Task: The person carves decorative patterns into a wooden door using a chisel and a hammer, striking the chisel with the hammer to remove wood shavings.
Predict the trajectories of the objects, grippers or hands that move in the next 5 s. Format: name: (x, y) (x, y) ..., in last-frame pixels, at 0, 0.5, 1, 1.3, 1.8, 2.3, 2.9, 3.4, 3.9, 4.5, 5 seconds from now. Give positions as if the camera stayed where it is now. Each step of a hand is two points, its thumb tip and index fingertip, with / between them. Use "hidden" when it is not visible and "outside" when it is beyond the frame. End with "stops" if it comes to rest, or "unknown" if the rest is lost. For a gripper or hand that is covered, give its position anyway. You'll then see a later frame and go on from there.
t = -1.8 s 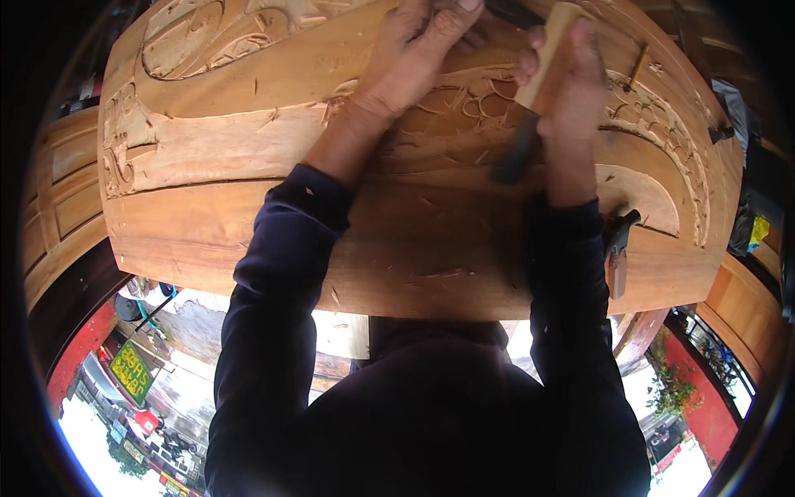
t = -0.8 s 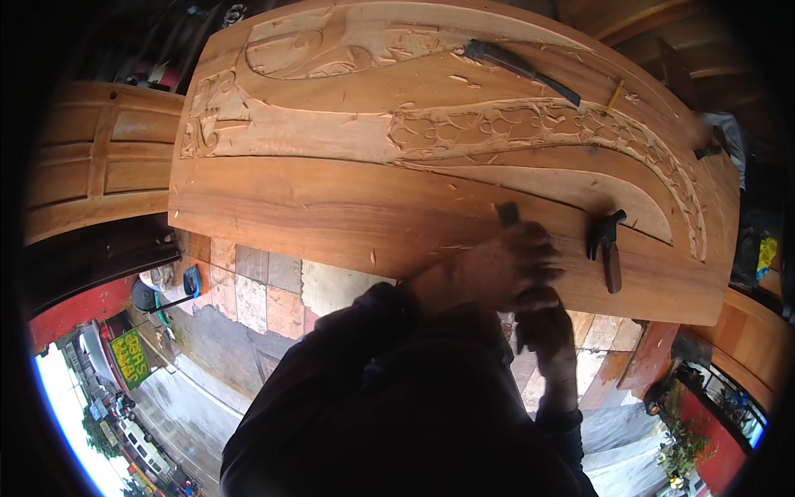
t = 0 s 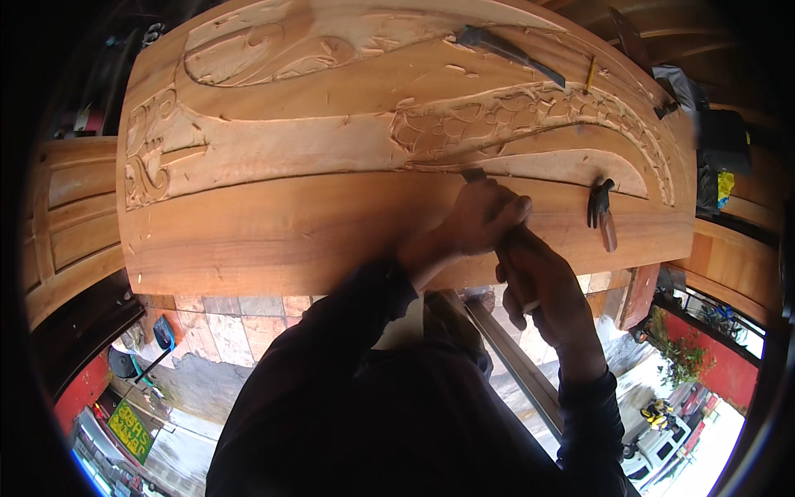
flat chisel with light wooden handle: (506, 242) (492, 232) (502, 236) (497, 233) (491, 234) (524, 259) (539, 284) (554, 266) (617, 252) (637, 251) (636, 229)
left hand: (527, 207)/(515, 225) (513, 229)/(498, 234) (519, 222)/(507, 231) (519, 219)/(500, 226) (505, 225)/(500, 229) (436, 178)/(458, 155) (458, 194)/(463, 157) (505, 176)/(506, 172) (495, 178)/(497, 173) (496, 179)/(499, 173) (553, 238)/(559, 227)
right hand: (522, 245)/(498, 241) (485, 282)/(483, 255) (500, 276)/(498, 246) (503, 260)/(492, 239) (475, 295)/(475, 265) (526, 297)/(533, 261) (527, 309)/(528, 290) (539, 299)/(553, 267) (607, 280)/(612, 254) (631, 266)/(630, 253) (629, 247)/(630, 234)

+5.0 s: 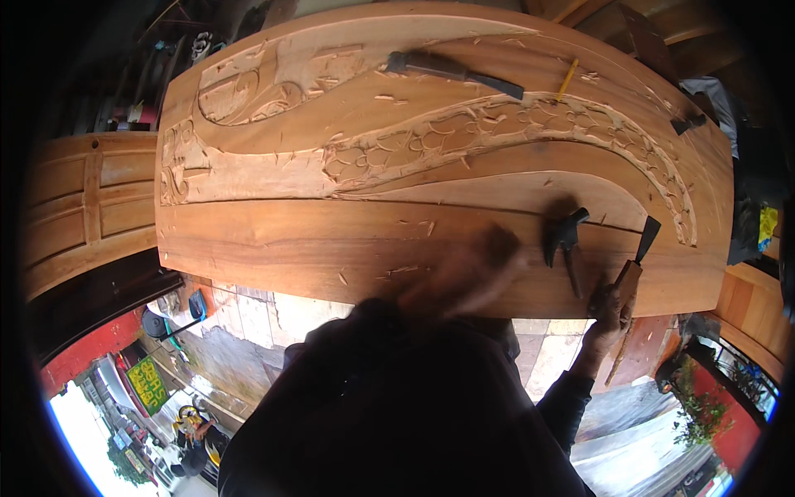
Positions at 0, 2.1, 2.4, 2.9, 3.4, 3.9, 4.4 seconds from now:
flat chisel with light wooden handle: (631, 271) (463, 132) (465, 123) (457, 127) (462, 131) (439, 128) (479, 122)
left hand: (501, 271)/(506, 260) (401, 77)/(431, 58) (426, 62)/(463, 55) (443, 74)/(456, 50) (463, 88)/(468, 60) (440, 72)/(437, 34) (397, 55)/(424, 31)
right hand: (615, 292)/(624, 275) (476, 76)/(462, 86) (481, 66)/(458, 80) (477, 77)/(451, 89) (495, 96)/(457, 98) (459, 79)/(441, 91) (504, 68)/(479, 82)

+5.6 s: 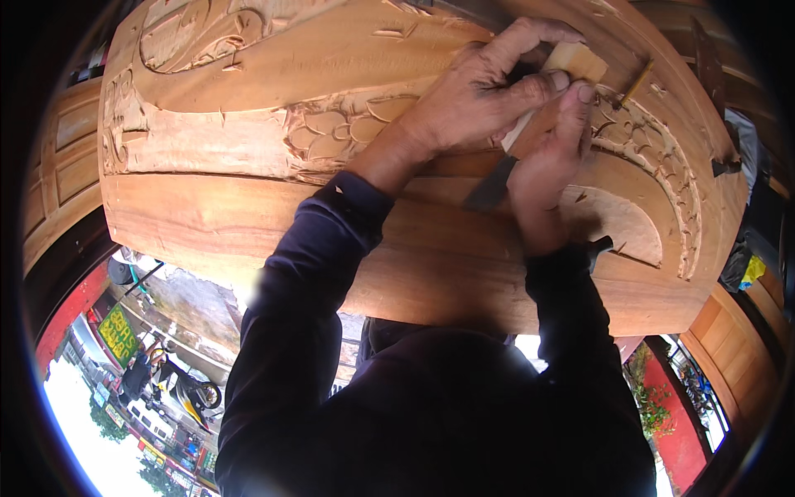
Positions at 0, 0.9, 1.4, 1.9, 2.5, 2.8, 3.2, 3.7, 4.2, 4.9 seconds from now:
flat chisel with light wooden handle: (538, 128) (532, 123) (523, 122) (515, 121) (568, 132) (579, 175) (608, 343) (609, 346) (456, 108) (471, 14)
left hand: (572, 86)/(576, 33) (556, 57)/(559, 11) (551, 53)/(550, 23) (506, 19)/(525, 6) (519, 31)/outside (505, 24)/outside (540, 115)/(562, 76) (581, 377)/(628, 353) (514, 128)/(475, 85) (504, 13)/outside
right hand: (593, 91)/(544, 80) (582, 84)/(540, 66) (564, 73)/(559, 44) (566, 69)/(514, 61) (618, 98)/(579, 89) (667, 166)/(626, 145) (661, 376)/(665, 321) (642, 417)/(662, 343) (647, 291)/(662, 254) (643, 266)/(651, 238)

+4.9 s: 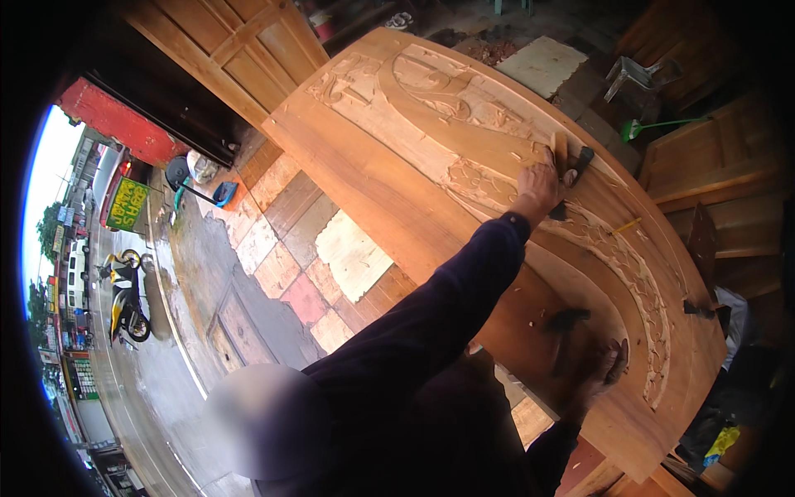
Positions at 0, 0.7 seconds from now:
flat chisel with light wooden handle: (560, 176) (575, 184)
left hand: (573, 172)/(545, 148) (327, 278)/(329, 282)
right hand: (615, 353)/(625, 340) (650, 356)/(650, 346)

